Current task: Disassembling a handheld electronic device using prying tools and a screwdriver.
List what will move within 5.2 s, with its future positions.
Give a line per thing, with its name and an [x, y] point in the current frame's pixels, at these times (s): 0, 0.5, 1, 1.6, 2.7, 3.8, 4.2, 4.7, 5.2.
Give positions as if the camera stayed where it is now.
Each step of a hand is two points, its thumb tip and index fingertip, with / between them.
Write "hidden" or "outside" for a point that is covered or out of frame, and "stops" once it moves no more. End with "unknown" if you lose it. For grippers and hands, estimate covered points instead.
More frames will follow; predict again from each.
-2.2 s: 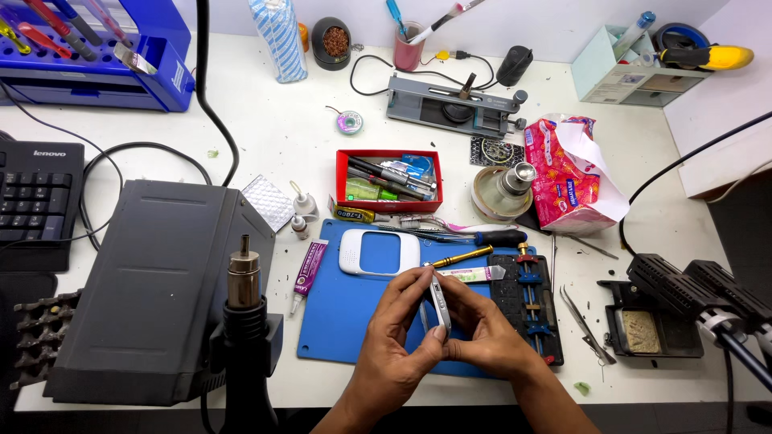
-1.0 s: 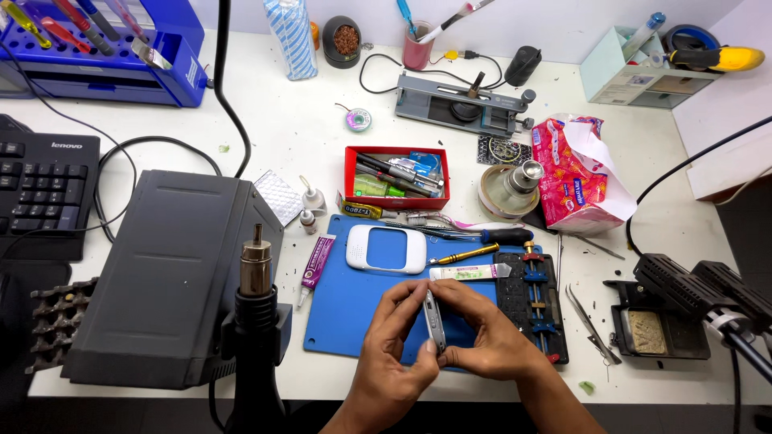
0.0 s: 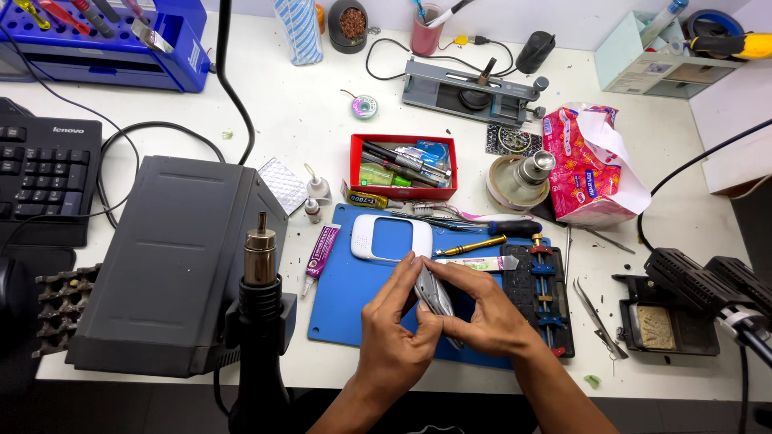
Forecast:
grey handheld device with kickstand: [435, 299] [441, 300] [433, 298] [443, 301] [428, 274] [421, 281] [430, 287] [432, 295] [434, 296]
small white square cover with label: hidden [453, 296] [448, 291] hidden [433, 280] [429, 290] [438, 298] stops
left hand: [421, 308]/[421, 257] [431, 319]/[428, 260] [454, 339]/[396, 249] [465, 353]/[427, 264] [403, 281]/[400, 246] [391, 288]/[395, 265] [401, 281]/[412, 257] [408, 281]/[419, 264] [413, 276]/[422, 257]
right hand: [430, 316]/[422, 263] [442, 314]/[421, 265] [435, 302]/[414, 270] [446, 276]/[416, 253] [424, 306]/[443, 251] [431, 302]/[438, 285] [433, 307]/[457, 292] [429, 304]/[457, 302] [445, 300]/[455, 267]

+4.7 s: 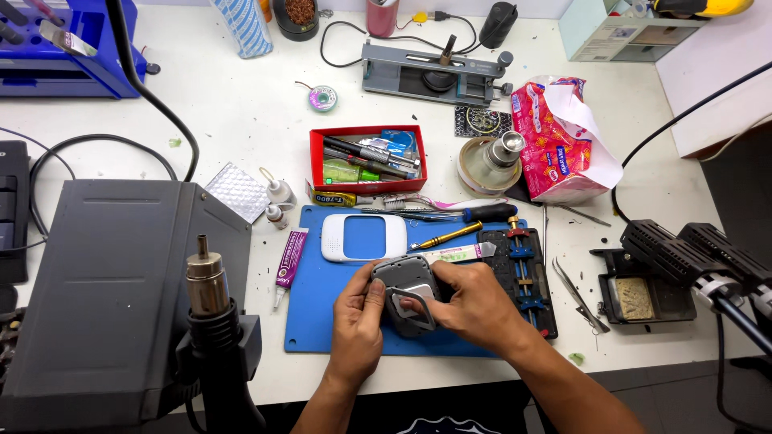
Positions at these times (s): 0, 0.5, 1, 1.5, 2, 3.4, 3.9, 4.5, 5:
small white square cover with label: [414, 298] [413, 299] [423, 296] [460, 288] hidden [448, 293] stops
flat metal pry tool with green markings: [457, 253] [457, 253] [457, 253] [457, 253] [457, 253] [447, 253] [454, 267] [441, 281] [440, 277]
left hand: [381, 281]/[392, 261] [386, 275]/[394, 254] [384, 273]/[392, 252] [371, 271]/[380, 249] [376, 272]/[385, 248] [371, 265]/[376, 241] [380, 271]/[380, 240] [382, 270]/[387, 241] [379, 270]/[389, 244]
right hand: [405, 303]/[434, 297] [421, 296]/[429, 262] [438, 301]/[438, 291] [467, 286]/[459, 278] [434, 289]/[414, 270] [464, 264]/[458, 242] [472, 275]/[459, 268] [455, 287]/[435, 275] [450, 283]/[435, 282]

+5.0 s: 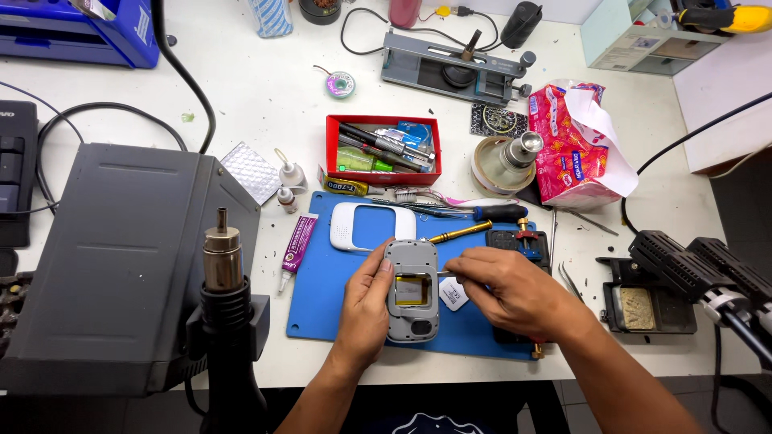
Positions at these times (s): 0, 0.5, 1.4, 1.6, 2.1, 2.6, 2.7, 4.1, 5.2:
grey handheld device with kickstand: [411, 291] [402, 284] [376, 272] [366, 266] [369, 270] [373, 270] [377, 271] [374, 290] [366, 275]
flat metal pry tool with green markings: [450, 274] [449, 280] [405, 307] [394, 305] [412, 281] [407, 319] [416, 295] [444, 265] [452, 256]
left hand: [388, 262]/[399, 237] [374, 258]/[384, 231] [342, 276]/[354, 227] [340, 286]/[335, 230] [327, 287]/[322, 231] [317, 265]/[336, 219] [325, 260]/[350, 220] [326, 266]/[356, 233] [327, 255]/[329, 233]
right hand: [461, 279]/[445, 278] [467, 282]/[449, 275] [423, 328]/[411, 307] [416, 329]/[401, 309] [427, 305]/[423, 281] [429, 338]/[415, 315] [436, 322]/[425, 298] [411, 305]/[400, 269] [461, 274]/[469, 273]

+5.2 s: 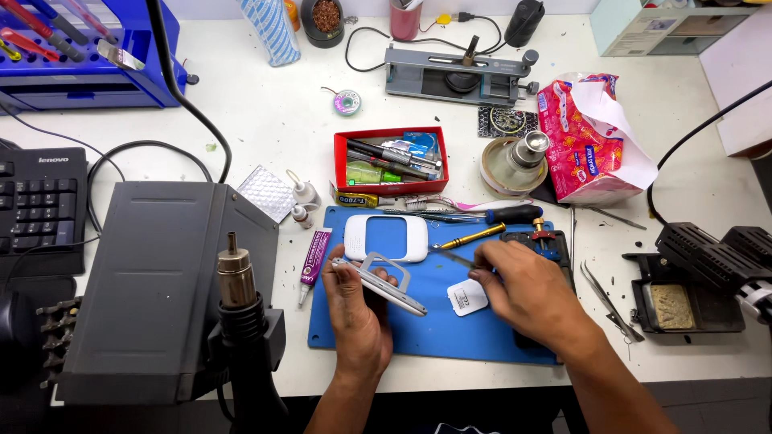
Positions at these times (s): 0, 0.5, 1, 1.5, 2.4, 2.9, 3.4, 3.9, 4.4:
grey handheld device with kickstand: [379, 285] [389, 286] [391, 286] [390, 286] [388, 294] [387, 299] [389, 299] [387, 301] [393, 305]
flat metal pry tool with green markings: [464, 260] [496, 270] [495, 287] [491, 295] [475, 288] [461, 287] [456, 310] [444, 305] [454, 302]
left hand: [339, 267]/[343, 246] [358, 266]/[356, 264] [373, 265]/[354, 267] [375, 265]/[355, 269] [378, 275]/[358, 273] [388, 282]/[361, 278] [398, 282]/[367, 282] [402, 290]/[370, 287] [412, 295]/[378, 282]
right hand: [474, 278]/[483, 277] [460, 295]/[464, 285] [455, 301]/[475, 293] [451, 303]/[459, 295] [440, 310]/[441, 310] [443, 306]/[439, 310] [446, 305]/[440, 314] [437, 299]/[431, 305] [438, 309]/[437, 312]

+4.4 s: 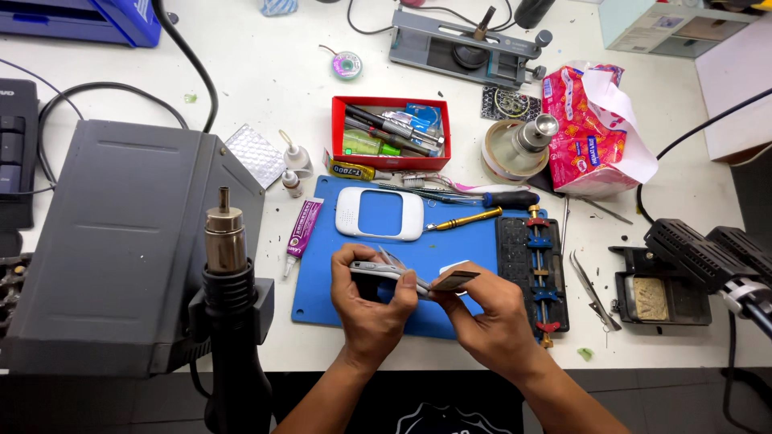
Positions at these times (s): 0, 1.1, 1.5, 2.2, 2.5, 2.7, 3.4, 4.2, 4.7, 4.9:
grey handheld device with kickstand: [387, 281] [380, 276] [381, 278] [382, 274] [379, 271] [381, 268] [390, 272] [408, 286] stops
flat metal pry tool with green markings: [452, 281] [473, 321] [477, 329] [482, 312] [472, 331] [475, 334] [473, 303] [488, 307] [501, 304] [498, 332]
left hand: [408, 272]/[373, 257] [392, 265]/[360, 258] [387, 263]/[357, 257] [404, 272]/[350, 226] [399, 271]/[352, 231] [383, 263]/[356, 234] [387, 261]/[378, 247] [428, 296]/[403, 263] [437, 295]/[410, 256] [441, 292]/[410, 251]
right hand: [435, 288]/[434, 291] [431, 298]/[432, 291] [433, 300]/[435, 295] [437, 302]/[431, 296] [430, 300]/[430, 294] [432, 302]/[432, 294] [423, 279]/[422, 270] [446, 298]/[435, 285] [446, 304]/[435, 289] [447, 309]/[442, 295]

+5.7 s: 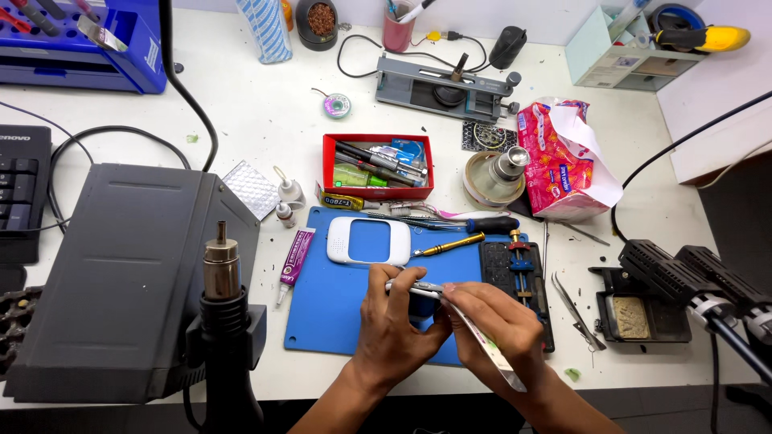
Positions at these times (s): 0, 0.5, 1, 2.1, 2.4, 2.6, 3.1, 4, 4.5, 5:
grey handheld device with kickstand: [417, 297] [425, 293] [441, 293] [445, 297] [435, 295] [423, 286] [410, 291] [412, 294] [412, 294] [421, 296]
flat metal pry tool with green markings: [485, 341] [511, 317] [523, 314] [511, 277] [521, 288] [521, 295] [507, 329] [483, 309] [487, 307] [467, 259]
left hand: [444, 305]/[419, 266] [446, 308]/[409, 246] [447, 306]/[418, 248] [440, 316]/[447, 260] [440, 318]/[438, 262] [433, 303]/[386, 255] [452, 320]/[359, 255] [433, 314]/[398, 263] [433, 321]/[395, 263] [438, 330]/[410, 266]
right hand: [449, 301]/[445, 290] [457, 302]/[452, 294] [468, 297]/[466, 289] [463, 280]/[456, 273] [465, 289]/[461, 281] [464, 291]/[463, 283] [453, 316]/[455, 310] [441, 299]/[440, 296] [440, 301]/[438, 296] [429, 266]/[427, 268]

